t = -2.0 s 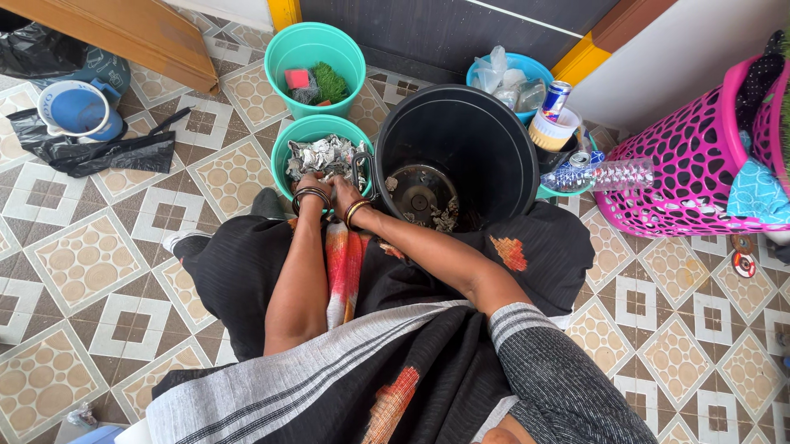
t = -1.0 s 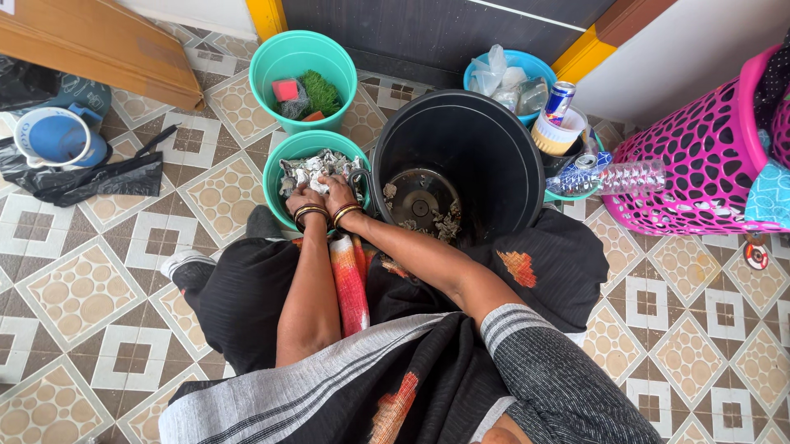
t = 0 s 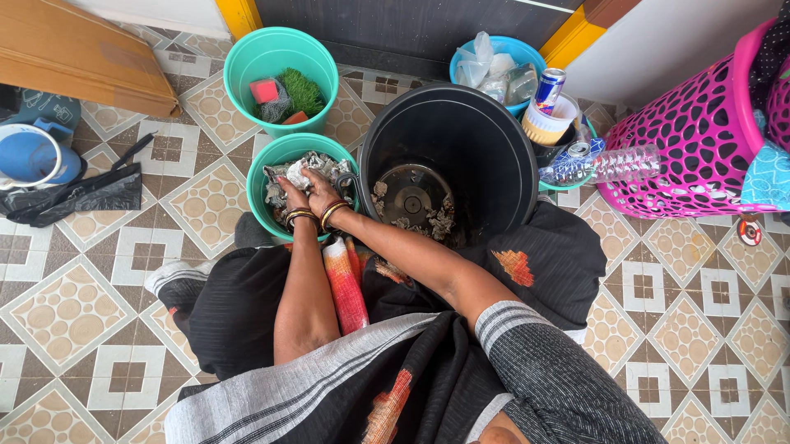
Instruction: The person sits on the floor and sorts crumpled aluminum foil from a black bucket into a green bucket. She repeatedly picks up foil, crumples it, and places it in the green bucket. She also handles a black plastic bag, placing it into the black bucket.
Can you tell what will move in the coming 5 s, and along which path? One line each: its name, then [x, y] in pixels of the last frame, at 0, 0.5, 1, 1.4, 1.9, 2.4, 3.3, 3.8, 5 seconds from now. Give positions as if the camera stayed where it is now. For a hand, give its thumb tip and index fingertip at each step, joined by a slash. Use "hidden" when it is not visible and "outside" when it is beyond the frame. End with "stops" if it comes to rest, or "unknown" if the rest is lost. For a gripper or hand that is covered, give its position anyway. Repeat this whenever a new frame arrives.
white crumpled foil ball: [298, 176] [303, 187] [328, 193] [350, 200] [382, 208] [389, 198] [393, 186] [402, 183] [390, 179]
left hand: [292, 177]/[292, 174] [293, 192]/[287, 191] [308, 206]/[299, 202] [329, 175]/[326, 174] [377, 192]/[379, 179] [383, 189]/[377, 172] [383, 191]/[377, 170] [394, 181]/[390, 180] [366, 171]/[373, 175]
right hand: [306, 191]/[297, 164] [304, 201]/[297, 178] [299, 192]/[291, 185] [334, 173]/[325, 175] [382, 197]/[372, 183] [387, 200]/[382, 179] [398, 186]/[402, 176] [402, 182]/[405, 171] [427, 184]/[425, 164]

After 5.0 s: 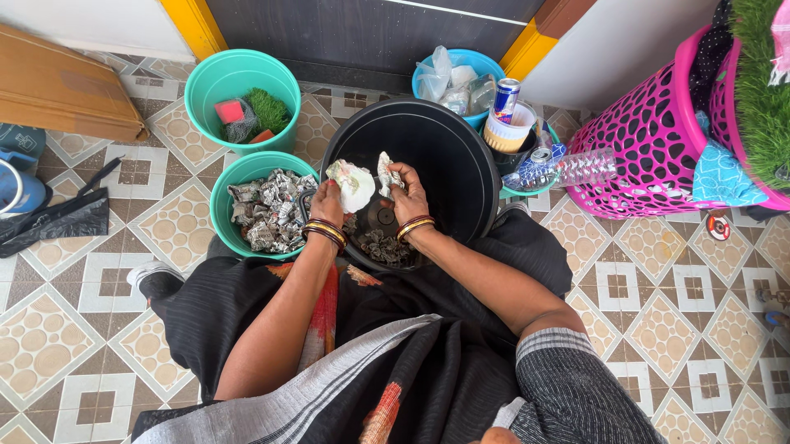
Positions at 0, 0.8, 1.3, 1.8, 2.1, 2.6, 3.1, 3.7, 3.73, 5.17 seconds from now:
white crumpled foil ball: [357, 185] [367, 190] [382, 197] [376, 198] [378, 198] [377, 204] [374, 187] [379, 180] [378, 180] [372, 170]
left hand: [333, 179]/[341, 183] [348, 179]/[357, 185] [363, 188]/[366, 192] [355, 189]/[368, 185] [367, 187]/[372, 182] [370, 187]/[362, 181] [364, 158]/[350, 153] [372, 173]/[372, 173] [370, 170]/[370, 170] [353, 158]/[358, 156]
right hand: [393, 188]/[389, 169] [372, 187]/[374, 179] [390, 178]/[389, 174] [376, 195]/[383, 178] [383, 194]/[382, 177] [383, 186]/[377, 178] [385, 171]/[376, 171] [392, 160]/[384, 167] [390, 160]/[383, 167] [380, 164]/[377, 168]

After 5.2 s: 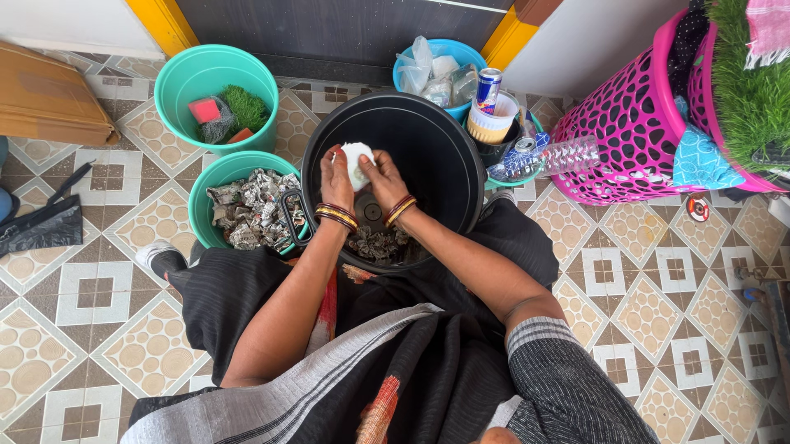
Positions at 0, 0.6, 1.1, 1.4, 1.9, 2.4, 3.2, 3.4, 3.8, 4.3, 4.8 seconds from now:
white crumpled foil ball: [355, 163] [350, 165] [366, 167] [358, 167] [320, 160] hidden hidden hidden hidden hidden hidden
left hand: [336, 152]/[341, 150] [344, 150]/[341, 154] [340, 156]/[365, 153] [338, 149]/[349, 143] [327, 156]/[308, 151] [267, 177]/[258, 165] [255, 195]/[247, 191] [257, 191]/[253, 197] [256, 203]/[254, 201] [269, 205]/[266, 199] [269, 178]/[271, 169]
right hand: [364, 156]/[361, 160] [365, 159]/[353, 155] [353, 167]/[358, 147] [350, 171]/[349, 152] [321, 171]/[310, 145] [250, 200]/[247, 177] [260, 194]/[257, 179] [263, 193]/[259, 187] [278, 215]/[270, 204] [283, 218]/[282, 206] [277, 204]/[269, 190]

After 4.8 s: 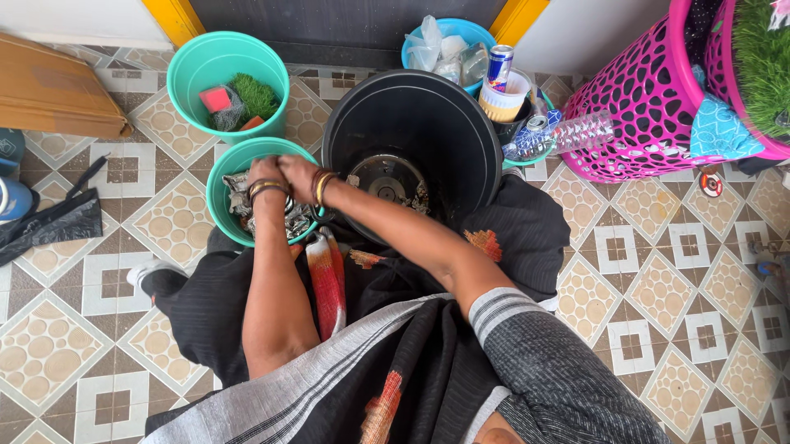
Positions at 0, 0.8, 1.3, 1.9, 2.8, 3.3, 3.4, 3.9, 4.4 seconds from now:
small crumpled silver foil piece: hidden hidden hidden hidden [381, 193] [387, 173] [384, 173] [383, 167] [385, 158]
left hand: [277, 163]/[279, 154] [359, 205]/[362, 184] [362, 200]/[374, 174] [360, 190]/[370, 168] [379, 173]/[365, 174] [383, 171]/[388, 158] [379, 172]/[383, 153] [379, 162]/[373, 141] [376, 153]/[373, 142]
right hand: [286, 189]/[278, 175] [377, 199]/[375, 194] [364, 214]/[360, 209] [372, 236]/[361, 236] [379, 184]/[385, 187] [399, 152]/[390, 165] [396, 153]/[387, 163] [390, 146]/[379, 151] [395, 150]/[392, 143]

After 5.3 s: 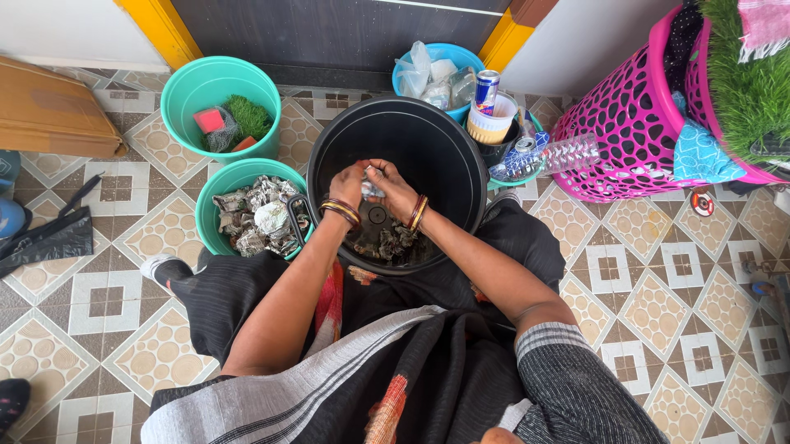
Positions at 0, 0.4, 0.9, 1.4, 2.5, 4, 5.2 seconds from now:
left hand: [358, 164]/[368, 164] [356, 172]/[358, 167] [366, 176]/[358, 160] [364, 173]/[359, 160] [377, 175]/[371, 169] [355, 175]/[359, 166] [355, 171]/[364, 168]
right hand: [374, 168]/[368, 164] [375, 169]/[370, 161] [377, 171]/[377, 157] [391, 160]/[371, 171] [385, 158]/[372, 159] [362, 179]/[357, 172] [363, 171]/[362, 165]

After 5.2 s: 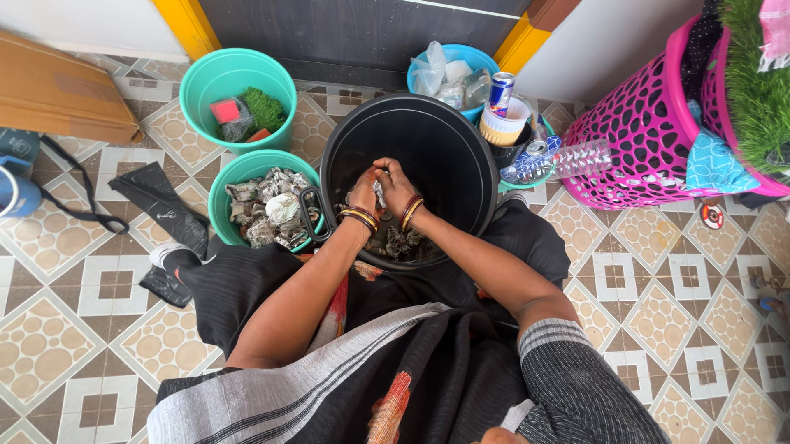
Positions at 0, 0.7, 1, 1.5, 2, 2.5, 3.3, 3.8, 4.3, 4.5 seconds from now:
small crumpled silver foil piece: [379, 194] [290, 166] hidden hidden hidden hidden hidden hidden hidden hidden
black plastic bag: [173, 220] [173, 220] [173, 220] [173, 220] [173, 220] [170, 223] [211, 195] [317, 174] [395, 176] [390, 180]
left hand: [368, 170]/[377, 168] [276, 138]/[270, 124] [278, 150]/[265, 128] [169, 193]/[157, 180] [209, 241]/[197, 229] [212, 223]/[198, 224] [212, 198]/[204, 184] [301, 155]/[294, 120] [369, 184]/[373, 167] [363, 215]/[374, 200]
right hand: [377, 171]/[376, 164] [283, 174]/[284, 159] [282, 174]/[279, 157] [281, 185]/[275, 178] [276, 182]/[268, 178] [288, 179]/[280, 173] [369, 189]/[366, 179] [315, 220]/[337, 142] [424, 160]/[411, 147] [408, 179]/[409, 160]

